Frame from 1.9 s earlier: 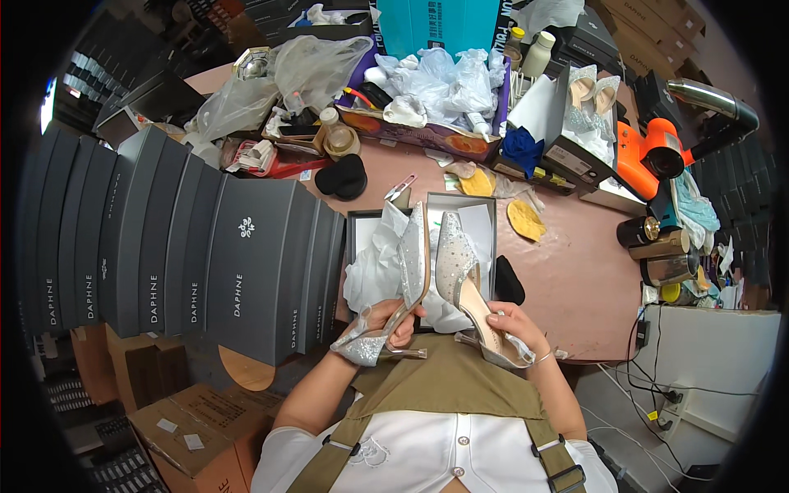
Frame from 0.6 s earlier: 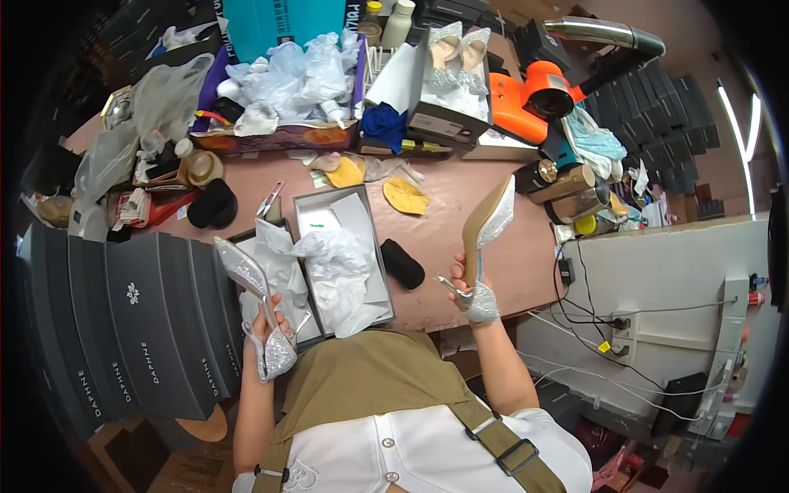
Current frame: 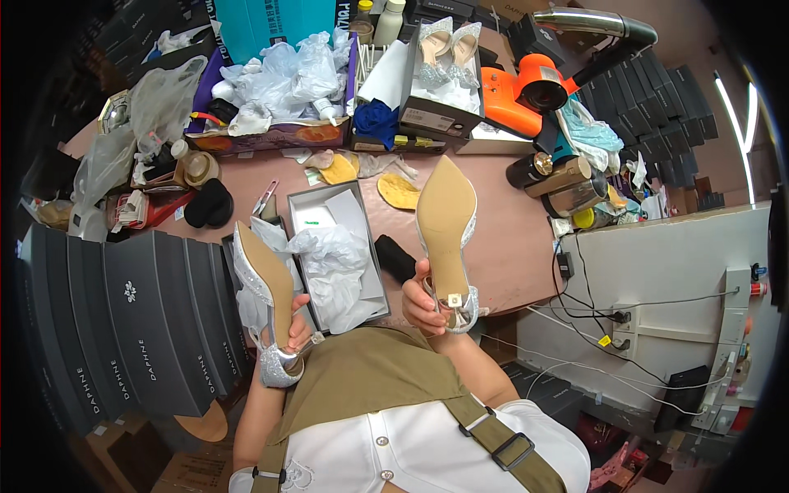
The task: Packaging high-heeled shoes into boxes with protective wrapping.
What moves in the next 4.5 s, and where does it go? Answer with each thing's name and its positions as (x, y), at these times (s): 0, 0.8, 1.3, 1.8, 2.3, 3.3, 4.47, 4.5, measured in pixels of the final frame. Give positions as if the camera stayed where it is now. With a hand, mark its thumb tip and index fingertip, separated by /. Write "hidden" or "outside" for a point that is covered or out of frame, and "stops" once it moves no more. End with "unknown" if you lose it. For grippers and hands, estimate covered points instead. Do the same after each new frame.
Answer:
silver glitter high-heeled shoe: (448, 240) (299, 280) (310, 270) (320, 244) stops
silver glitter high-heeled shoe: (269, 296) (257, 304) (255, 287) stops
white wrapping sheet: (333, 259) (333, 259) (339, 213) (372, 251) (309, 317) (450, 182) (316, 299) (316, 298)
white wrapping sheet: hidden hidden hidden hidden hidden (248, 291) (263, 337) (263, 337)
left hand: (273, 322)/(305, 295) (268, 293)/(263, 280) (313, 272)/(289, 253) (301, 263)/(299, 250) (266, 262)/(240, 221) (195, 283)/(207, 267) (245, 294)/(241, 280) (248, 298)/(241, 285)
right hand: (449, 275)/(422, 260) (320, 296)/(325, 304) (379, 201)/(380, 195) (407, 243)/(400, 237) (325, 300)/(328, 292) (490, 186)/(468, 176) (426, 272)/(424, 257) (430, 260)/(430, 245)

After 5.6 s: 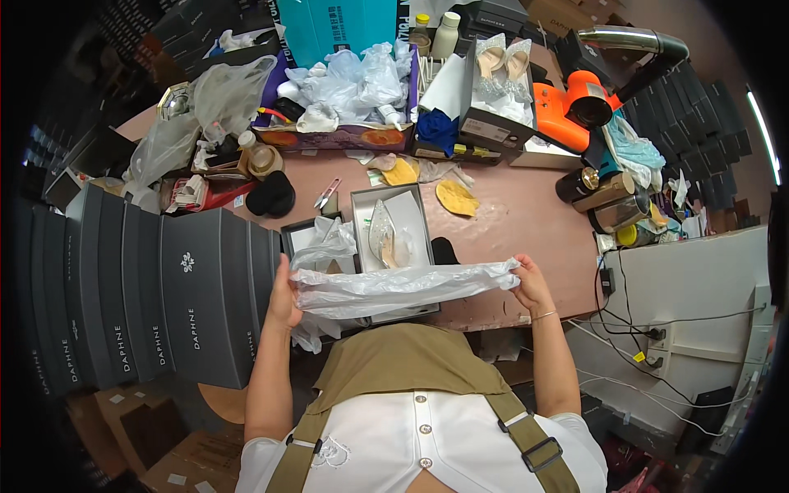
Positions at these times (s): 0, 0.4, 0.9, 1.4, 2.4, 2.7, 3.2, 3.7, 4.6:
silver glitter high-heeled shoe: (386, 244) (386, 244) (386, 244) (386, 244) (389, 254) (389, 259) (393, 338) (392, 333) (382, 321)
white wrapping sheet: (404, 287) (393, 274) (397, 288) (361, 254) (462, 213) (437, 211) (343, 257) (336, 291) (367, 277)
left hand: (299, 265)/(317, 271) (334, 293)/(348, 266) (312, 293)/(326, 264) (362, 271)/(349, 236) (397, 264)/(384, 259) (389, 265)/(384, 256) (364, 290)/(392, 290) (376, 313)/(393, 295) (386, 289)/(396, 296)
right hand: (511, 263)/(512, 260) (453, 254)/(449, 221) (491, 281)/(491, 248) (406, 263)/(405, 256) (483, 235)/(482, 230) (469, 240)/(463, 220) (400, 281)/(378, 264) (435, 292)/(425, 285) (443, 266)/(433, 259)

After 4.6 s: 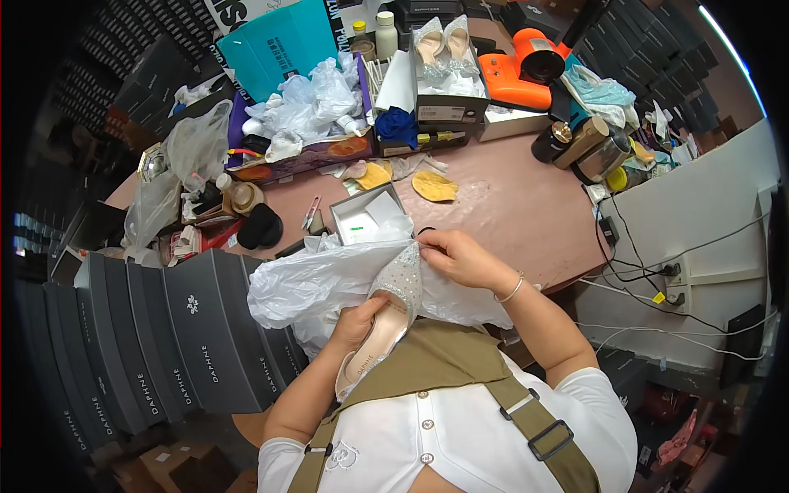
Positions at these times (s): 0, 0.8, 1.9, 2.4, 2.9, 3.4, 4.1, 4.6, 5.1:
silver glitter high-heeled shoe: (385, 320) (357, 353) (362, 329) (361, 331) (362, 347) (357, 347) (388, 296) (374, 308) (383, 288)
white wrapping sheet: (357, 281) (397, 289) (408, 274) (409, 271) (417, 291) (408, 285) (383, 245) (369, 259) (360, 233)
left hand: (379, 288)/(392, 293) (390, 305)/(382, 269) (367, 289)/(358, 258) (372, 290)/(367, 254) (390, 304)/(380, 274) (373, 300)/(365, 272) (358, 255)/(364, 240) (369, 265)/(362, 235) (369, 254)/(356, 228)
right hand: (425, 253)/(415, 248) (413, 327)/(415, 323) (428, 241)/(433, 245) (412, 234)/(407, 223) (421, 251)/(413, 246) (437, 263)/(439, 260) (382, 295)/(374, 275) (383, 309)/(378, 291) (383, 248)/(373, 224)

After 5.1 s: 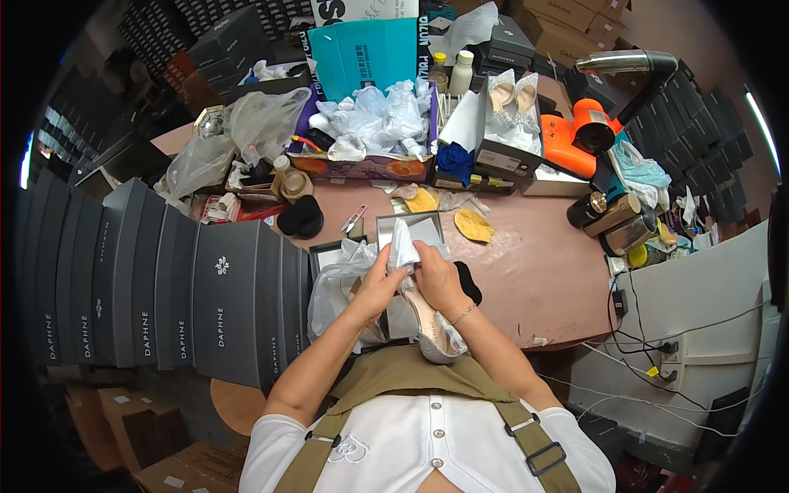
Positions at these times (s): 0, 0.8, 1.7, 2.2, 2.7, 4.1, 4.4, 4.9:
silver glitter high-heeled shoe: (420, 302) (427, 310) (430, 306) (429, 306) (449, 308) (531, 268) stops
white wrapping sheet: (402, 250) (417, 257) (421, 252) (427, 256) (423, 272) (535, 255) stops
white wrapping sheet: (334, 290) (334, 290) (334, 290) (334, 290) (334, 290) (326, 297) (371, 279) (394, 278)
left hand: (406, 271)/(399, 245) (411, 279)/(400, 248) (406, 282)/(405, 241) (423, 270)/(412, 244) (398, 243)/(409, 246) (330, 306)/(294, 281) (329, 306)/(331, 294) (303, 266)/(302, 261)
right hand: (419, 270)/(416, 245) (443, 288)/(434, 254) (444, 281)/(436, 252) (432, 299)/(446, 263) (443, 310)/(430, 286) (355, 277)/(344, 266) (452, 261)/(445, 257) (500, 306)/(500, 300)

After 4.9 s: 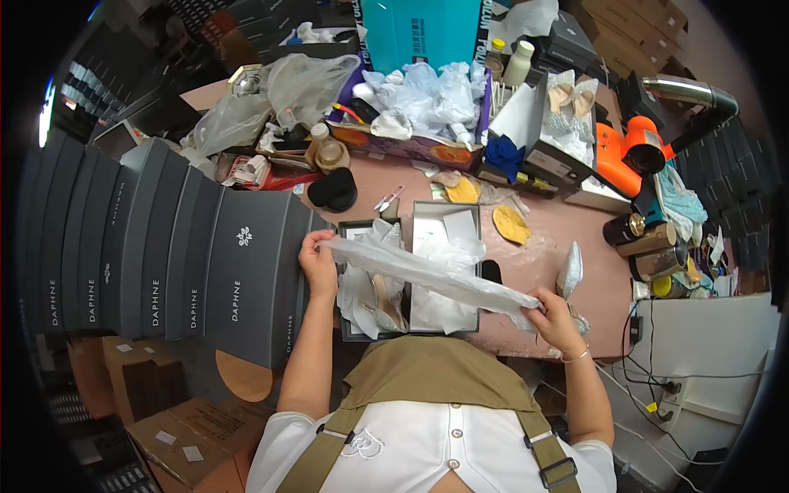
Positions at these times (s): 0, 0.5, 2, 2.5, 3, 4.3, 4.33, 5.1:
silver glitter high-heeled shoe: (386, 290) hidden hidden (385, 281) (404, 343) (441, 346) (436, 349) (422, 354)
white wrapping sheet: (429, 275) (433, 290) (432, 293) (462, 259) (414, 221) (399, 296) (396, 300) (375, 296)
left hand: (330, 242)/(329, 237) (386, 256)/(412, 257) (388, 278)/(385, 270) (379, 290)/(367, 277) (395, 312)/(405, 318) (441, 341)/(444, 329) (440, 340)/(445, 324) (429, 328)/(440, 311)
right hand: (527, 315)/(528, 309) (510, 336)/(506, 328) (464, 293)/(469, 254) (498, 271)/(496, 267) (448, 273)/(434, 254) (490, 310)/(484, 300) (486, 308)/(481, 298) (482, 296)/(475, 293)

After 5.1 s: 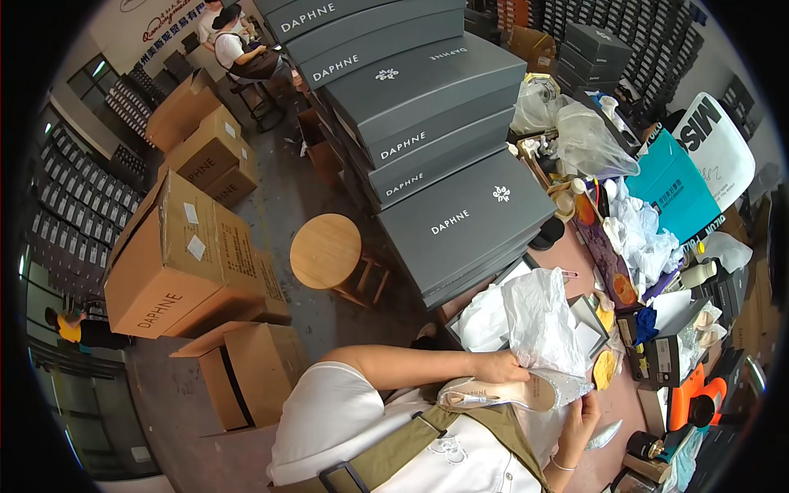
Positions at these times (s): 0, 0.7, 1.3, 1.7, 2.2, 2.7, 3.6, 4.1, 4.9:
silver glitter high-heeled shoe: (518, 392) (523, 387) (520, 379) (520, 374) (506, 361) (515, 363) (492, 357) (505, 374) (494, 366)
white wrapping sheet: (542, 327) (552, 342) (555, 334) (557, 341) (535, 321) (560, 329) (544, 357) (570, 357) (555, 368)
left hand: (532, 380)/(543, 376) (535, 375)/(543, 371) (537, 364)/(542, 364) (531, 360)/(537, 358) (528, 354)/(532, 356) (524, 347)/(540, 343) (543, 347)/(565, 327) (552, 341)/(567, 329) (540, 355)/(559, 337)
right hand: (577, 393)/(575, 386) (576, 391)/(573, 382) (583, 386)/(582, 381) (589, 388)/(593, 375) (602, 370)/(603, 346) (581, 380)/(580, 363) (562, 373)/(566, 350) (550, 377)/(556, 368) (594, 364)/(592, 368)

